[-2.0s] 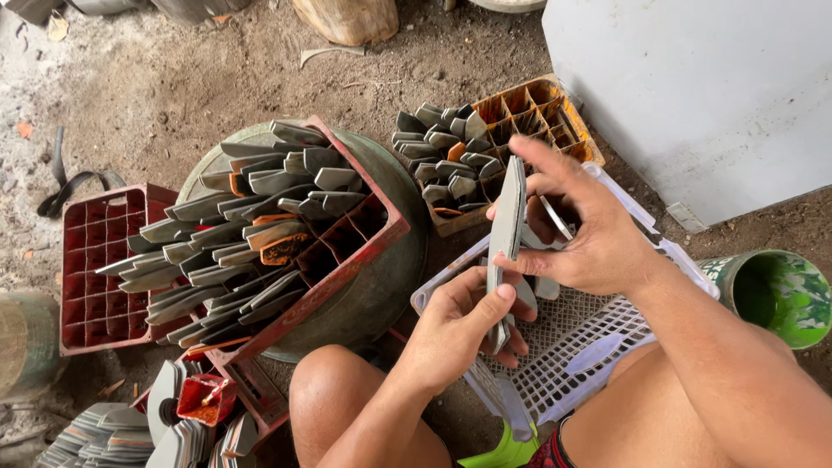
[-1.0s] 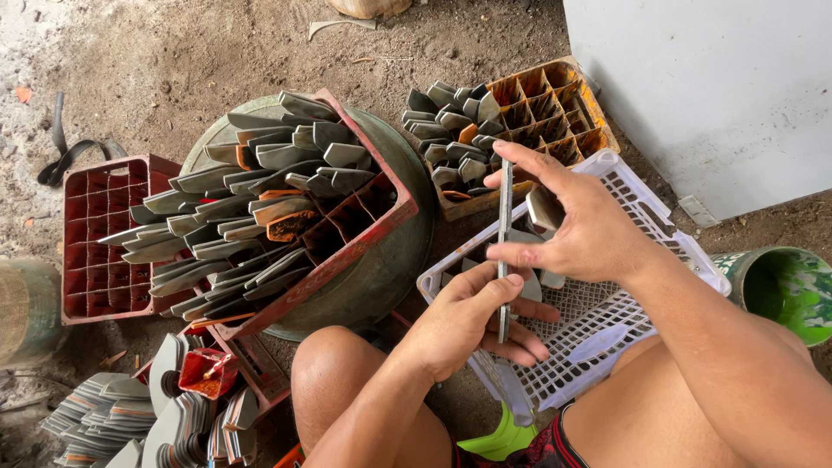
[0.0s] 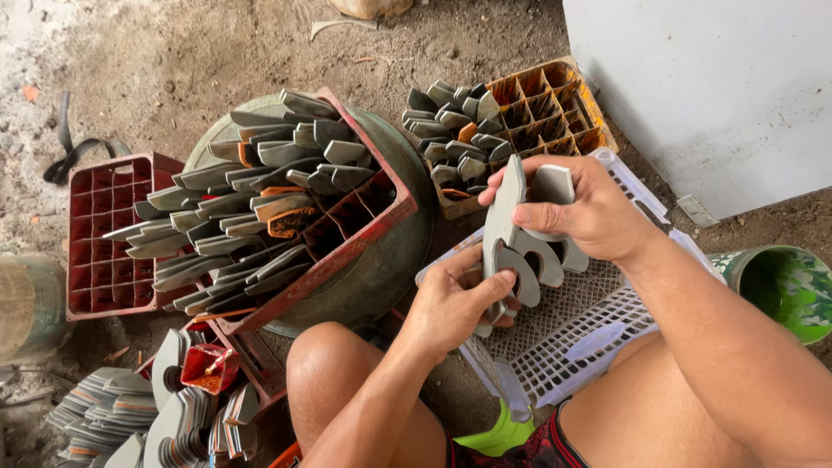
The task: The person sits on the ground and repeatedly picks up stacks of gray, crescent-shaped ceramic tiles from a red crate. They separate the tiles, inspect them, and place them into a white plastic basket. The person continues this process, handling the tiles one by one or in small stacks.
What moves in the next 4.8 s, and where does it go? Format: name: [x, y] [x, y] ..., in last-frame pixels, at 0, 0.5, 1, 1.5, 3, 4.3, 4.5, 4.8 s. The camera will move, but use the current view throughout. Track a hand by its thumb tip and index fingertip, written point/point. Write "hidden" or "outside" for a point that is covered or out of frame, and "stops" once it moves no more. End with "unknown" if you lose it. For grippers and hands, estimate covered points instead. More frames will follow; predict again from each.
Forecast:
stack of gray crescent tiles: [510, 237] [503, 244] [512, 239] [506, 245] [504, 265] [504, 275] [510, 254] [512, 254]
left hand: [508, 275]/[510, 256] [510, 255]/[521, 266] [468, 247]/[481, 232] [487, 252]/[499, 245] [508, 273]/[515, 264] [513, 278]/[513, 280] [509, 273]/[520, 272] [520, 289]/[527, 276]
right hand: [516, 215]/[496, 187] [496, 227]/[482, 179] [548, 179]/[529, 182] [508, 242]/[492, 140] [503, 262]/[489, 164] [495, 264]/[475, 187] [502, 250]/[493, 165] [504, 255]/[496, 165]

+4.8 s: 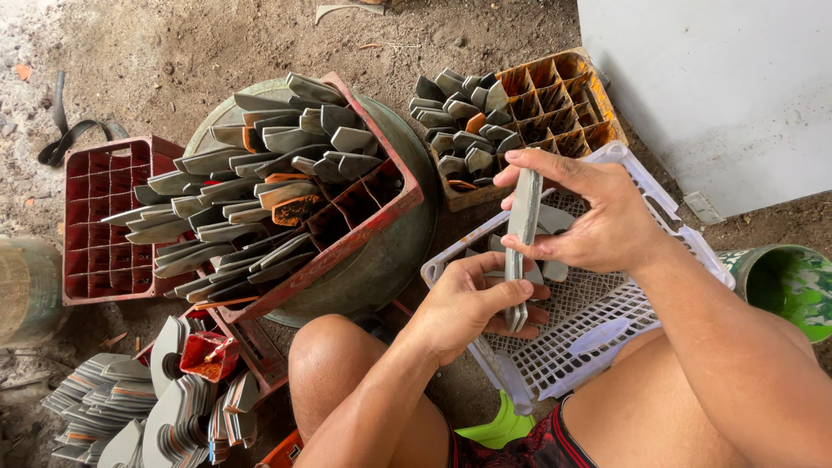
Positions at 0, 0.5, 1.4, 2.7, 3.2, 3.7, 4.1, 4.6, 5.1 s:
stack of gray crescent tiles: [520, 247] [528, 238] [541, 235] [533, 223] [579, 230] [577, 234] [483, 186] [526, 227] [568, 220]
left hand: [527, 283]/[533, 270] [494, 235]/[522, 276] [478, 235]/[539, 255] [476, 232]/[519, 267] [571, 285]/[558, 273] [572, 293]/[544, 290] [509, 255]/[475, 207] [511, 326]/[486, 247] [477, 348]/[455, 291]
right hand: [512, 248]/[507, 155] [524, 251]/[521, 132] [608, 97]/[561, 169] [589, 112]/[546, 180] [629, 86]/[590, 178] [606, 85]/[590, 183] [479, 235]/[506, 219] [525, 253]/[529, 218] [554, 249]/[560, 236]

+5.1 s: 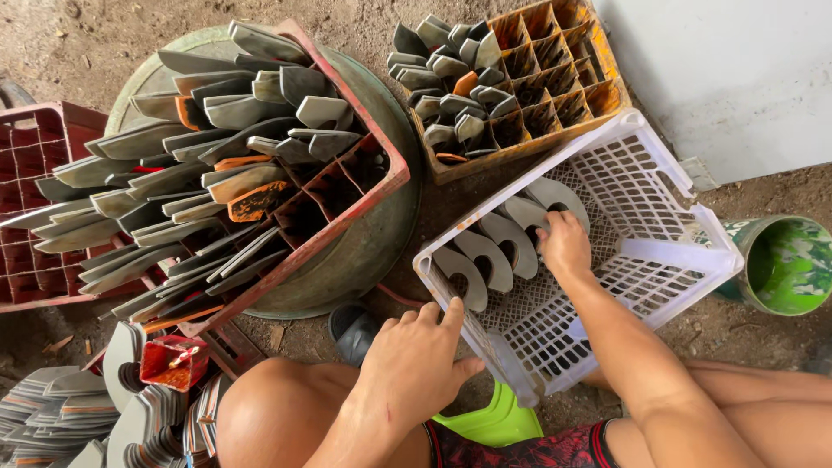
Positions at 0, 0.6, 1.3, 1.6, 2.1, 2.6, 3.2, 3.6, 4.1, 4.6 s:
stack of gray crescent tiles: [559, 203] [556, 204] [514, 222] [514, 222] [514, 222] [514, 222] [514, 222] hidden hidden hidden
stack of gray crescent tiles with one dark face: [248, 263] [248, 263] [248, 263] [248, 263] [248, 263] [262, 259] [219, 289] [214, 203] [352, 216] [581, 225]
left hand: [478, 367]/[449, 300] [474, 369]/[448, 304] [464, 370]/[431, 315] [461, 365]/[427, 331] [430, 369]/[393, 342] [429, 367]/[394, 335] [432, 368]/[399, 336] [308, 305]/[282, 303] [420, 299]/[371, 289] [546, 284]/[500, 262]
right hand: [540, 231]/[547, 217] [537, 228]/[543, 217] [488, 257]/[500, 257] [311, 259]/[291, 243] [285, 241]/[273, 239] [297, 255]/[286, 247] [267, 265]/[245, 267] [259, 194]/[262, 184] [419, 247]/[403, 206] [610, 253]/[605, 103]

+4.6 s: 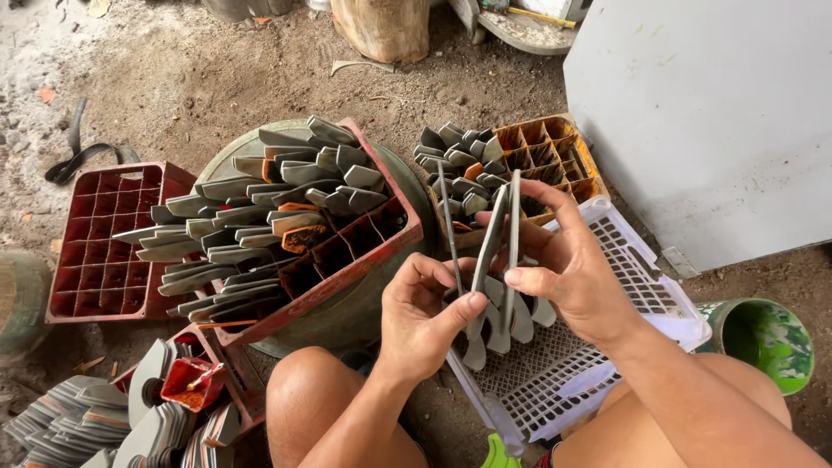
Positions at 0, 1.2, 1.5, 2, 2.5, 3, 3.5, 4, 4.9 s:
stack of gray crescent tiles with one dark face: [491, 254] [541, 248] [541, 251] [531, 255] [525, 253] [530, 251] [536, 250] [523, 244] [477, 251]
left hand: [478, 300]/[452, 284] [496, 315]/[493, 277] [505, 321]/[502, 282] [505, 316]/[503, 279] [498, 316]/[494, 281] [497, 316]/[501, 280] [502, 312]/[501, 288] [454, 266]/[452, 256] [449, 263]/[455, 245]
right hand: [514, 276]/[519, 186] [548, 236]/[538, 207] [541, 241]/[536, 210] [529, 244]/[524, 226] [527, 232]/[518, 189] [532, 226]/[525, 193] [536, 220]/[532, 199] [588, 182]/[547, 179] [507, 239]/[495, 218]

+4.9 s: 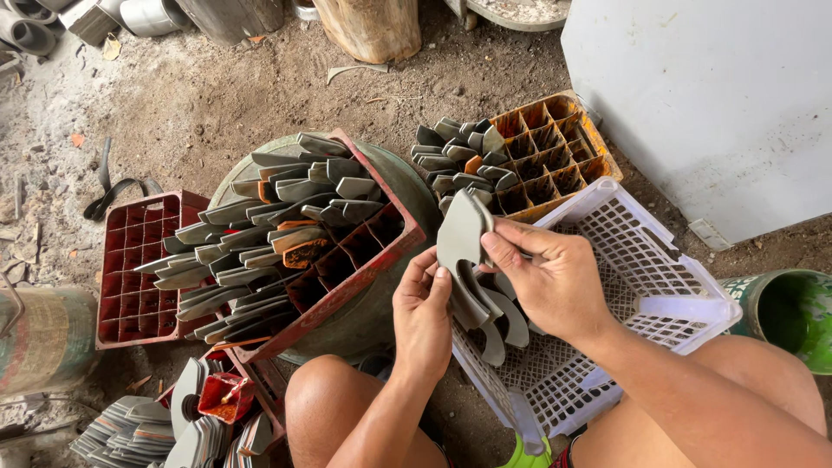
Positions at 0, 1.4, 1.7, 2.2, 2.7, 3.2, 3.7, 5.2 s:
stack of gray crescent tiles with one dark face: [465, 254] [495, 294] [500, 293] [492, 295] [479, 290] [487, 286] [472, 280] [521, 285]
left hand: [443, 267]/[449, 249] [508, 307]/[510, 281] [502, 306]/[515, 291] [499, 304]/[514, 293] [490, 301]/[497, 288] [495, 309]/[504, 293] [487, 305]/[495, 297] [483, 281]/[520, 323]
right hand: [489, 241]/[477, 220] [496, 294]/[478, 202] [509, 290]/[488, 205] [490, 299]/[476, 210] [487, 317]/[468, 204] [484, 252]/[474, 217] [472, 302]/[458, 186] [546, 167]/[532, 236]

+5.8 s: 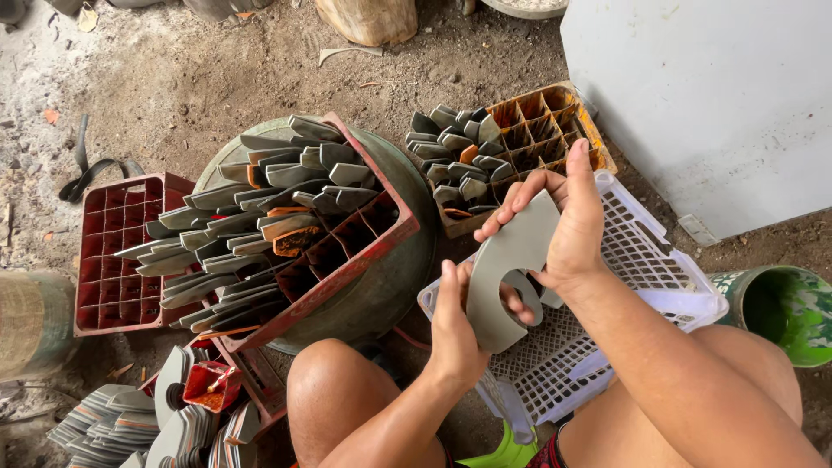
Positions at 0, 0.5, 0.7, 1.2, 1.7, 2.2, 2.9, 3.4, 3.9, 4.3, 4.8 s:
stack of gray crescent tiles with one dark face: [504, 264] [501, 253] [504, 245] [527, 266] [526, 264] [525, 290] [513, 258] [502, 265] [502, 266] [449, 207] [465, 237]
left hand: [445, 264]/[498, 294] [448, 269]/[499, 296] [503, 289]/[489, 276] [549, 305]/[512, 296] [522, 311]/[495, 328] [536, 319]/[536, 303] [511, 281]/[490, 276] [452, 252]/[501, 293] [459, 250]/[501, 292] [452, 251]/[458, 238] [480, 286]/[474, 256]
right hand: [592, 142]/[528, 208] [574, 141]/[513, 202] [566, 143]/[500, 200] [547, 155]/[533, 216] [563, 144]/[538, 205] [573, 163]/[530, 239] [588, 139]/[529, 206] [564, 149]/[503, 218] [532, 154]/[509, 220] [461, 258]/[461, 241] [486, 274]/[486, 236]

